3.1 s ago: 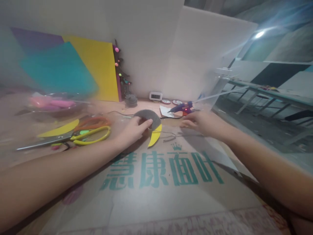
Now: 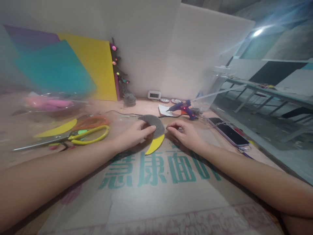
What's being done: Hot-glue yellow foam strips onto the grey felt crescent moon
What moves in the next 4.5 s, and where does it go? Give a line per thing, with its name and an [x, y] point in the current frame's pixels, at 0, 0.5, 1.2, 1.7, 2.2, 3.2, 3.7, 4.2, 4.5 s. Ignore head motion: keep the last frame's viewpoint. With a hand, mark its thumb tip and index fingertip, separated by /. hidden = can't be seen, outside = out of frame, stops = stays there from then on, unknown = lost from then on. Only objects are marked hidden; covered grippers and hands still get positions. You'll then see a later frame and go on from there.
grey and yellow crescent moon: [158, 129] [159, 129] [163, 124] stops
left hand: [157, 127]/[155, 133] [158, 127]/[156, 132] [159, 140]/[164, 129] [156, 139]/[163, 131] [156, 139]/[162, 133] [158, 140]/[160, 133] [157, 138]/[159, 133] [160, 140]/[158, 135] [161, 139]/[158, 135]
right hand: [169, 127]/[169, 130] [166, 131]/[162, 128] [167, 129]/[170, 136] [167, 129]/[168, 134] [167, 131]/[168, 136] [165, 135]/[166, 139] [164, 137]/[165, 141] [163, 138]/[168, 144] [164, 135]/[170, 144]

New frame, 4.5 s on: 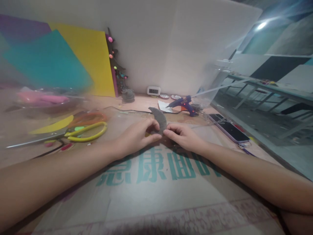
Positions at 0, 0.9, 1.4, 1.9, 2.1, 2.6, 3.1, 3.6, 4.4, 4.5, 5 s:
left hand: [160, 136]/[157, 131] [153, 118]/[152, 123] [155, 120]/[151, 125] [154, 133]/[159, 125] [153, 132]/[158, 126] [155, 134]/[160, 129] [160, 135]/[156, 131] [159, 133]/[158, 130] [152, 120]/[153, 126] [152, 118]/[151, 127] [155, 132]/[161, 123]
right hand: [163, 132]/[170, 141] [167, 126]/[170, 133] [167, 127]/[170, 134] [167, 126]/[172, 134] [167, 127]/[171, 134] [166, 127]/[171, 135] [163, 132]/[169, 140] [164, 132]/[170, 140] [166, 129]/[171, 136] stops

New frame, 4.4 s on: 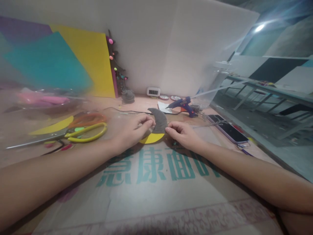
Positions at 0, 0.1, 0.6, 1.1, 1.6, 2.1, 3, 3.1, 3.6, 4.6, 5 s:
left hand: [152, 121]/[153, 127] [151, 119]/[151, 128] [155, 133]/[160, 124] [152, 133]/[160, 124] [156, 130]/[159, 123] [151, 124]/[154, 122] [159, 131]/[154, 134] [159, 132]/[152, 135] [157, 128]/[155, 133] [157, 127]/[151, 135] [157, 126]/[151, 134]

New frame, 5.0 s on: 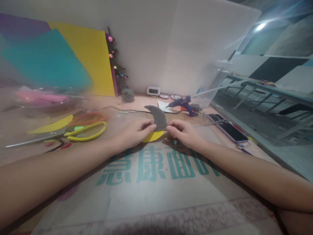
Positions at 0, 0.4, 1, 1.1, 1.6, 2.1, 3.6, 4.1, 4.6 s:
grey and yellow crescent moon: [160, 121] [161, 123] [160, 122] [160, 122] [157, 120] [167, 135] [152, 114] [154, 116] [154, 117]
left hand: [157, 125]/[151, 133] [158, 127]/[151, 134] [159, 130]/[155, 135] [159, 129]/[156, 135] [156, 124]/[155, 125] [160, 132]/[162, 131] [152, 119]/[149, 128] [153, 119]/[147, 130] [153, 120]/[151, 126]
right hand: [165, 128]/[167, 133] [164, 130]/[168, 135] [165, 129]/[167, 134] [164, 129]/[166, 133] [166, 126]/[164, 131] [162, 135]/[162, 137] unknown

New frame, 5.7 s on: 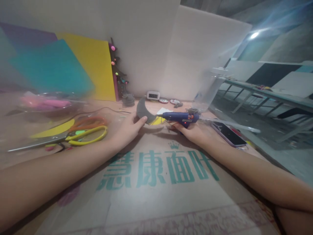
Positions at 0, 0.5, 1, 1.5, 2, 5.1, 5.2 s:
blue hot glue gun: [181, 117] [192, 112] [183, 121] [176, 129] stops
right hand: [174, 123]/[172, 124] [183, 117]/[183, 125] unknown

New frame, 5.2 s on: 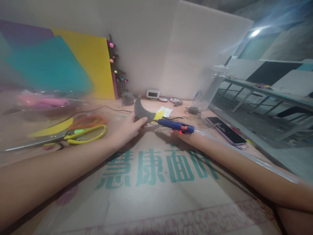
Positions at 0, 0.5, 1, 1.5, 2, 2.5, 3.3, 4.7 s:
grey and yellow crescent moon: [144, 114] [144, 114] [145, 115] [145, 115] [146, 116] [147, 117] [148, 118] [148, 121]
blue hot glue gun: [176, 126] [177, 124] [178, 122] [178, 122] [184, 113] [185, 106] [182, 104] [182, 105]
left hand: [147, 118]/[145, 121] [148, 119]/[145, 122] [148, 119]/[145, 123] [149, 120]/[146, 123] [148, 120]/[145, 124] [150, 121]/[147, 124] [151, 121]/[150, 120] [151, 126]/[153, 120]
right hand: [169, 130]/[174, 130] [171, 128]/[173, 127] [170, 126]/[172, 124] [172, 125]/[175, 125] [179, 115]/[179, 122] [184, 110]/[185, 110] [187, 109]/[191, 104] [164, 144]/[165, 147]

